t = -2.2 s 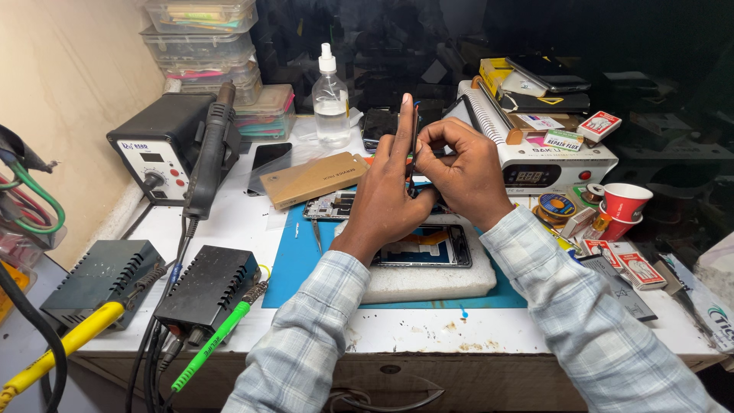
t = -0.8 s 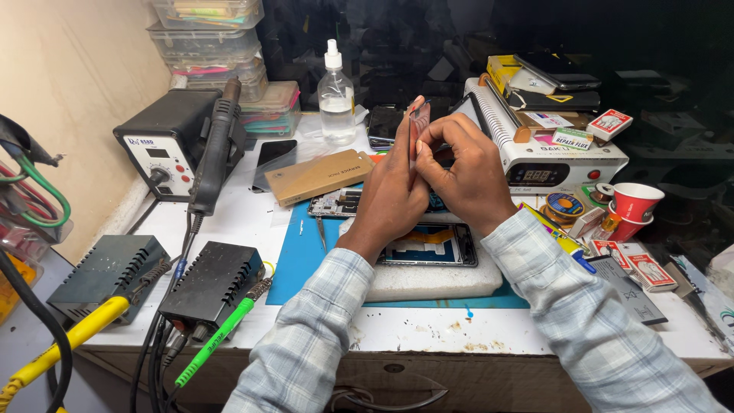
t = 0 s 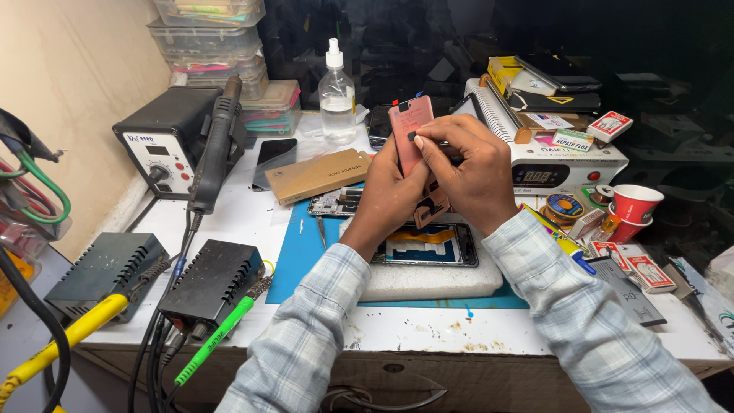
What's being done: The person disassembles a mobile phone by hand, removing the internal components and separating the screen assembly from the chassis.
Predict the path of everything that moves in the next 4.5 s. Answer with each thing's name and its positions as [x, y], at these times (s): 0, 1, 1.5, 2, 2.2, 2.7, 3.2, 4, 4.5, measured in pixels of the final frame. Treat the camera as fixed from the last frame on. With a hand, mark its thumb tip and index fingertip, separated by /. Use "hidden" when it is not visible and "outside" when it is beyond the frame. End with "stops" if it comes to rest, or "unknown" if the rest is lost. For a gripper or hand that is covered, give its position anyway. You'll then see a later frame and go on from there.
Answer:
pink-backed phone screen assembly: [417, 155] [418, 138] [416, 143] [415, 144] [415, 143] [417, 141] [417, 142] [422, 148] [423, 134]
left hand: [431, 152]/[432, 138] [430, 161]/[430, 140] [431, 155]/[432, 136] [427, 156]/[434, 148] [429, 152]/[433, 142] [432, 150]/[429, 125] [431, 151]/[426, 118] [395, 127]/[431, 126] [406, 129]/[441, 125]

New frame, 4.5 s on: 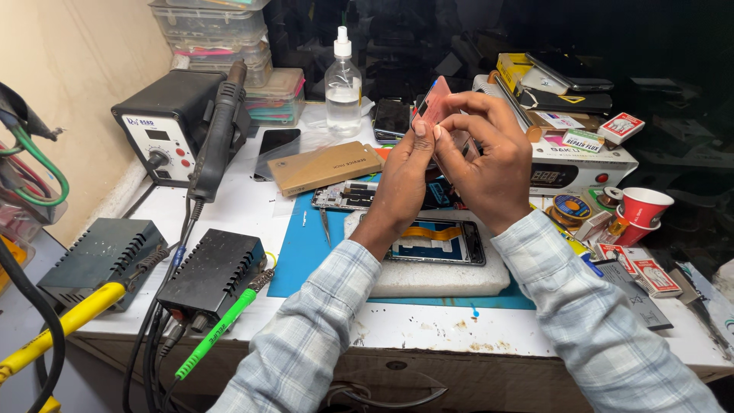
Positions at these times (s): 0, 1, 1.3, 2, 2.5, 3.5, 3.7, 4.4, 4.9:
pink-backed phone screen assembly: [437, 128] [441, 132] [441, 134] [436, 139] [435, 143] stops
left hand: [420, 122]/[454, 120] [416, 123]/[449, 123] [415, 122]/[449, 126] [440, 142]/[447, 123] [440, 145]/[448, 128] [443, 148]/[450, 129] [442, 148]/[451, 127] [442, 149]/[446, 135] [444, 146]/[451, 130]

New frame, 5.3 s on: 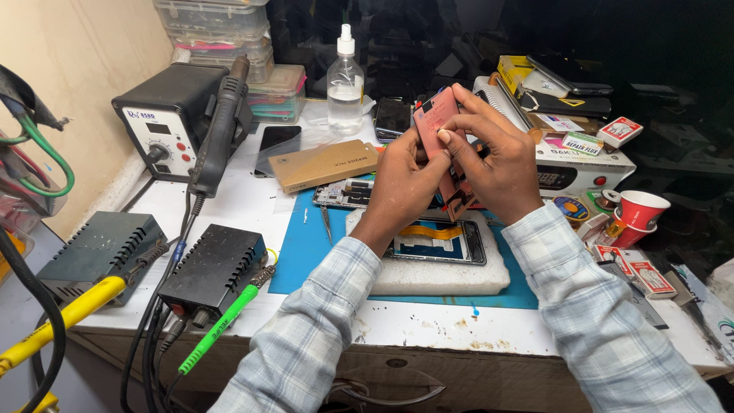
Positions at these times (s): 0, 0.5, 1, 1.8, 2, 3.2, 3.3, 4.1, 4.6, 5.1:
pink-backed phone screen assembly: [442, 148] [443, 151] [444, 151] [437, 141] [437, 141] [439, 139] [440, 138] [457, 158] [406, 137] [376, 136]
left hand: [447, 149]/[454, 137] [446, 150]/[452, 133] [446, 152]/[453, 136] [444, 144]/[441, 129] [443, 145]/[443, 132] [445, 147]/[445, 133] [444, 147]/[444, 132] [455, 163]/[457, 149] [401, 132]/[397, 123] [365, 130]/[365, 125]
right hand: [443, 137]/[448, 129] [444, 136]/[447, 128] [446, 133]/[448, 127] [443, 132]/[444, 125] [443, 130]/[444, 124] [448, 129]/[446, 129] [447, 127]/[444, 125] [482, 106]/[481, 104] [480, 125]/[481, 128] [464, 186]/[467, 183]

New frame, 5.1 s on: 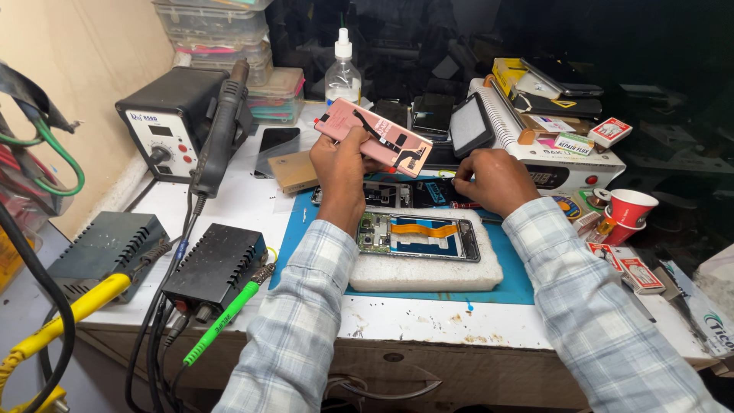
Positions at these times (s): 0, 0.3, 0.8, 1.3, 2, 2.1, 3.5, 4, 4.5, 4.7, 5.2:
pink-backed phone screen assembly: [374, 137] [378, 139] [381, 139] [377, 129] [389, 133] stops
left hand: [363, 131]/[363, 126] [367, 131]/[366, 126] [371, 132]/[375, 130] [370, 126]/[362, 121] [385, 135]/[379, 128] [386, 133]/[380, 127] [381, 129]/[373, 125] stops
right hand: [459, 185]/[462, 182] [459, 197]/[463, 194] [452, 199]/[458, 198] [460, 190]/[470, 190] [413, 173]/[422, 153] [417, 172]/[425, 155] [440, 147]/[440, 142] [448, 141]/[448, 141] [457, 133]/[458, 134] [459, 130]/[459, 133] [474, 120]/[475, 126]

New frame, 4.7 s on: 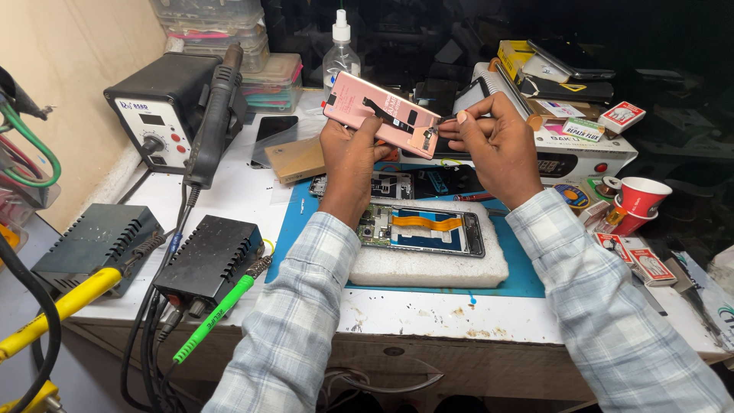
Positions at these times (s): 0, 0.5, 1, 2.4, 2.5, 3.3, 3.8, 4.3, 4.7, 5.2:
pink-backed phone screen assembly: [382, 115] [384, 119] [365, 120] [413, 126] [414, 126] [450, 109] [499, 78] [495, 79] [499, 78] [506, 73]
phone chassis with orange flex cable: [420, 229] [420, 229] [420, 229] [420, 229] [420, 229] [420, 229] [415, 232] [418, 225] [423, 211] [435, 205]
left hand: [377, 117]/[378, 113] [377, 118]/[374, 111] [364, 119]/[358, 112] [400, 128]/[397, 110] [402, 132]/[397, 112] [420, 118]/[418, 95] [389, 243]/[371, 183] [382, 260]/[371, 188] [387, 194]/[374, 171] [410, 168]/[409, 152]
right hand: [463, 116]/[464, 119] [479, 106]/[481, 112] [474, 119]/[476, 122] [467, 112]/[427, 142] [466, 115]/[420, 141] [497, 115]/[443, 120] [534, 90]/[483, 89] [528, 91]/[478, 95] [531, 89]/[482, 93] [540, 84]/[487, 85]

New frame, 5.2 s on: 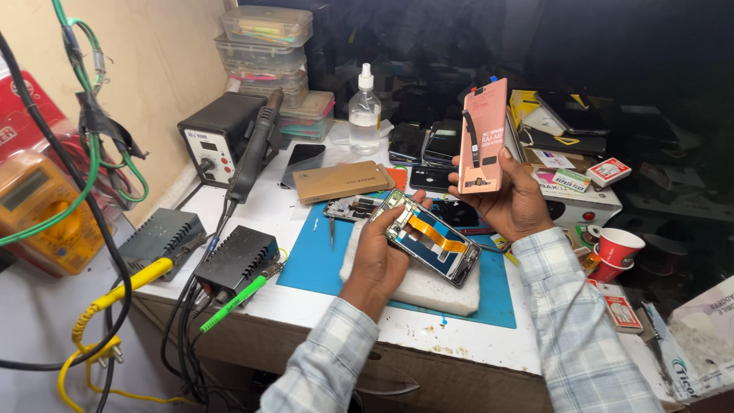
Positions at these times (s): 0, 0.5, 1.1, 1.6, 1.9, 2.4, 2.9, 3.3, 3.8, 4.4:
pink-backed phone screen assembly: [483, 138] [486, 135] [481, 133] [481, 129] [480, 131] [470, 135] [448, 192] [401, 253] [393, 253] [393, 253]
phone chassis with orange flex cable: [425, 236] [399, 233] [395, 200] [395, 183] [385, 177] [375, 184] [339, 177] [342, 179] [353, 178] [367, 190]
left hand: [400, 207]/[404, 192] [340, 185]/[382, 184] [360, 178]/[368, 172] [356, 150]/[373, 142] [343, 141]/[371, 131] [331, 145]/[371, 140] [287, 154]/[317, 133] [288, 154]/[318, 134] [298, 148]/[335, 132] [331, 148]/[371, 150]
right hand: [506, 150]/[472, 143] [511, 148]/[476, 143] [505, 146]/[475, 138] [504, 143]/[475, 134] [504, 144]/[475, 135] [490, 150]/[466, 137] [482, 178]/[441, 185] [426, 213]/[412, 235] [417, 312]/[419, 233] [398, 232]/[390, 214]

